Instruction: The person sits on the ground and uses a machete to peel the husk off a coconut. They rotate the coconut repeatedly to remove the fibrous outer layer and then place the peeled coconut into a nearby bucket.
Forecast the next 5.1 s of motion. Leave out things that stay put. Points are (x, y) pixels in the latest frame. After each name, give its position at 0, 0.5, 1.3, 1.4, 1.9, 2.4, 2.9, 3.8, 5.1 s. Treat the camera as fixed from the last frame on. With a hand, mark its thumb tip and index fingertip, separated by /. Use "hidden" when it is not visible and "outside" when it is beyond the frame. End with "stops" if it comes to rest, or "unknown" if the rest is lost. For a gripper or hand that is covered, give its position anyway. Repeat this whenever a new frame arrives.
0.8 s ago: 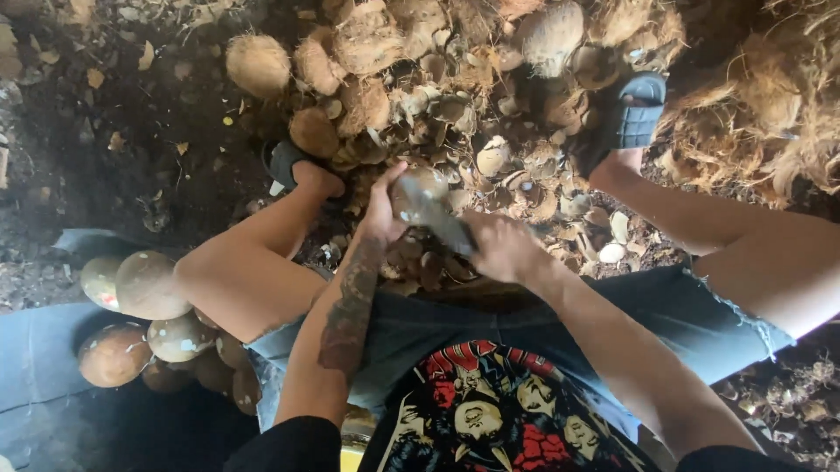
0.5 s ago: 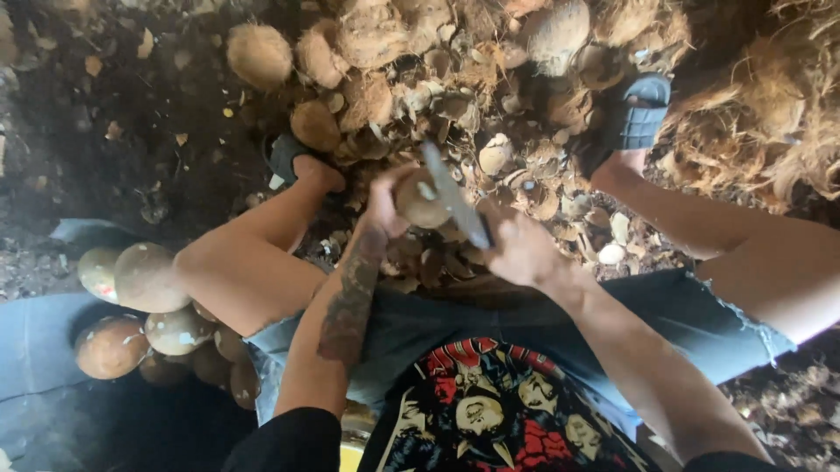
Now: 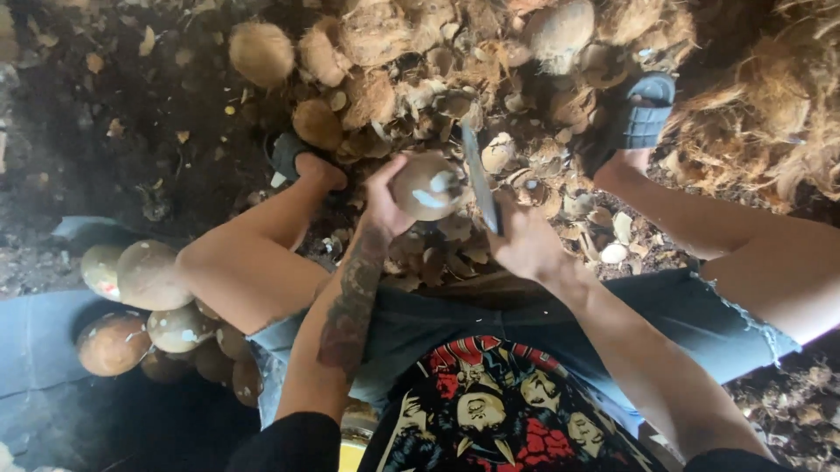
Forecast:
round brown dehusked coconut: (428, 187) (428, 195) (430, 187) (429, 186) (430, 179) (425, 173) (426, 198) (428, 191) (216, 241)
steel machete: (480, 184) (485, 186) (491, 189) (484, 189) (486, 188) (514, 167) (506, 167) (523, 167) (523, 167)
left hand: (407, 156)/(432, 150) (407, 160)/(442, 149) (411, 155)/(432, 150) (405, 154)/(429, 143) (403, 141)/(428, 146) (389, 138)/(422, 145) (412, 163)/(431, 173) (411, 163)/(422, 172) (198, 256)/(181, 205)
right hand: (482, 251)/(491, 225) (499, 247)/(498, 209) (488, 243)/(489, 217) (489, 242)/(487, 209) (490, 241)/(486, 218) (501, 213)/(515, 209) (494, 203)/(508, 197) (442, 158)/(449, 159) (198, 212)/(196, 214)

